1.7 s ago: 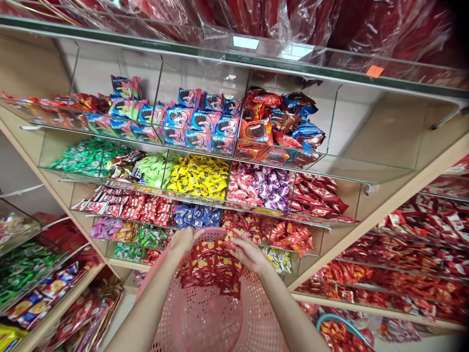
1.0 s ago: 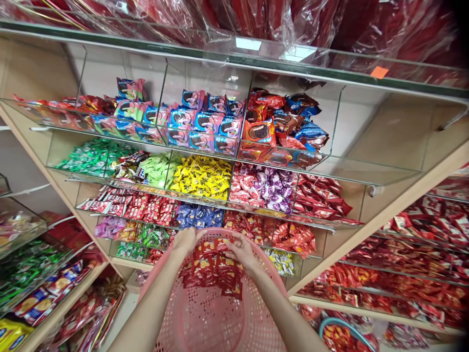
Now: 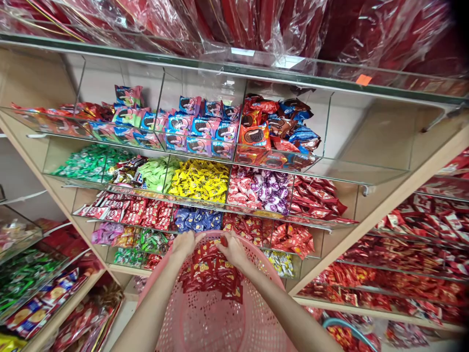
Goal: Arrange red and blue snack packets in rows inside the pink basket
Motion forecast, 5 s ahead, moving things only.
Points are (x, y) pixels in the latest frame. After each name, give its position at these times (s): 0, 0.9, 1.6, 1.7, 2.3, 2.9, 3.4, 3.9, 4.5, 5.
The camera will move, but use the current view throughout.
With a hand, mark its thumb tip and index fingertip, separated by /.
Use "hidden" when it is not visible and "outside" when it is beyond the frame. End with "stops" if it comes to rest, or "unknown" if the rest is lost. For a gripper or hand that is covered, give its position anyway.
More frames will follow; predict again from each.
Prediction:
red snack packet: hidden hidden hidden hidden hidden hidden (254, 230) (249, 230) (232, 254) (219, 258)
right hand: (220, 243)/(220, 237) (221, 240)/(218, 234) (254, 238)/(256, 236) (252, 239)/(255, 237) (252, 242)/(257, 234) (251, 240)/(256, 237) (255, 233)/(259, 229) (247, 236)/(250, 230) (234, 249)/(234, 242) (217, 267)/(216, 251)

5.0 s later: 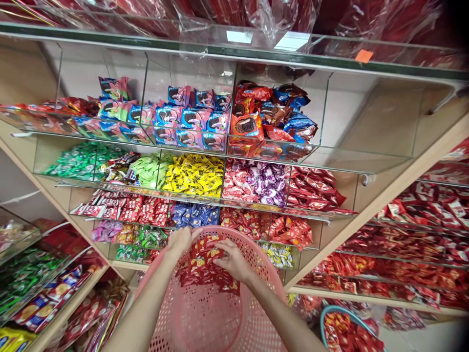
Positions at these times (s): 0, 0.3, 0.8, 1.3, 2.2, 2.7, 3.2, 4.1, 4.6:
right hand: (213, 262)/(212, 246) (210, 264)/(208, 249) (212, 264)/(216, 254) (213, 265)/(217, 255) (246, 230)/(249, 230) (248, 227)/(249, 232) (243, 224)/(245, 228) (251, 233)/(256, 238) (242, 250)/(241, 237)

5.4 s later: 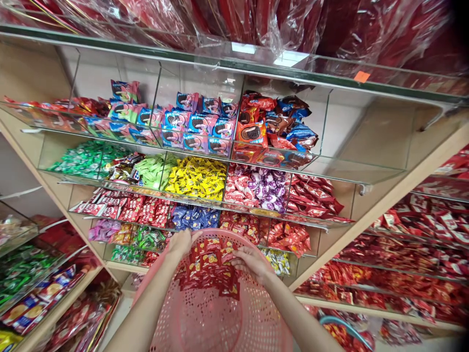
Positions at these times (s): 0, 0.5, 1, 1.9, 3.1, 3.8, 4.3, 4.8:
red snack packet: hidden hidden hidden hidden (234, 236) (203, 238) stops
left hand: (201, 232)/(190, 238) (201, 232)/(190, 238) (201, 232)/(190, 237) (201, 231)/(190, 237) (202, 231)/(190, 238) (202, 235)/(200, 243) (201, 231)/(201, 240) (201, 234)/(195, 246)

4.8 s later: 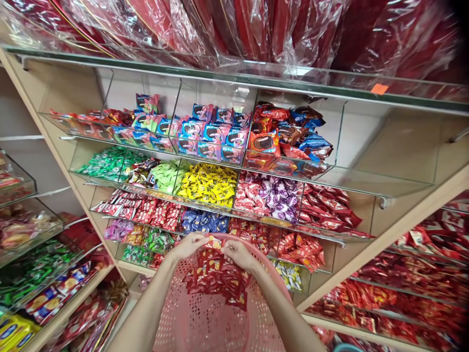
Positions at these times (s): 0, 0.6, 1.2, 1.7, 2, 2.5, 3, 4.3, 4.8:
red snack packet: (215, 243) (235, 240) (235, 249) hidden hidden hidden hidden hidden hidden
red snack packet: hidden hidden hidden hidden hidden (248, 235) (247, 231) (216, 248) (219, 245)
left hand: (210, 239)/(204, 251) (210, 239)/(211, 245) (212, 241)/(210, 249) (214, 242)/(206, 252) (213, 242)/(207, 250) (212, 241)/(209, 246) (211, 236)/(207, 251) (210, 242)/(207, 251) (211, 241)/(210, 250)
right hand: (220, 248)/(225, 255) (241, 244)/(245, 249) (237, 253)/(245, 262) (252, 233)/(255, 236) (247, 236)/(249, 235) (248, 234)/(251, 238) (252, 227)/(251, 228) (224, 243)/(227, 234) (222, 244)/(223, 243)

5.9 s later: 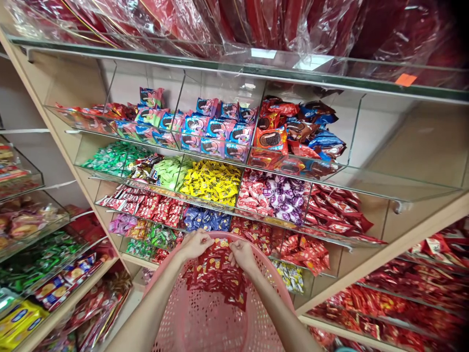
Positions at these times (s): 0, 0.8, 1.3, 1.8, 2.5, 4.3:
red snack packet: hidden hidden hidden hidden (254, 236) (219, 251)
left hand: (213, 240)/(209, 246) (216, 253)/(209, 250) (218, 249)/(210, 249) (219, 247)/(210, 250) (217, 245)/(209, 249) (215, 241)/(212, 246)
right hand: (228, 242)/(232, 249) (250, 228)/(251, 239) (257, 242)/(257, 239) (251, 240)/(254, 234) (254, 242)/(257, 242) (217, 257)/(221, 238)

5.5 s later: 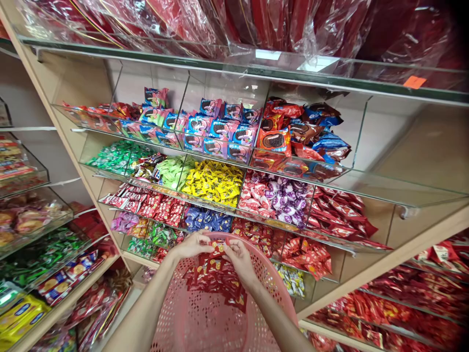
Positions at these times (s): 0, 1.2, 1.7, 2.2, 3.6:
red snack packet: (218, 249) (248, 239) (238, 243) stops
left hand: (214, 249)/(209, 252) (216, 245)/(215, 248) (222, 252)/(219, 241) (221, 249)/(219, 242) (215, 251)/(215, 243)
right hand: (227, 247)/(228, 246) (260, 236)/(259, 240) (249, 240)/(250, 244) stops

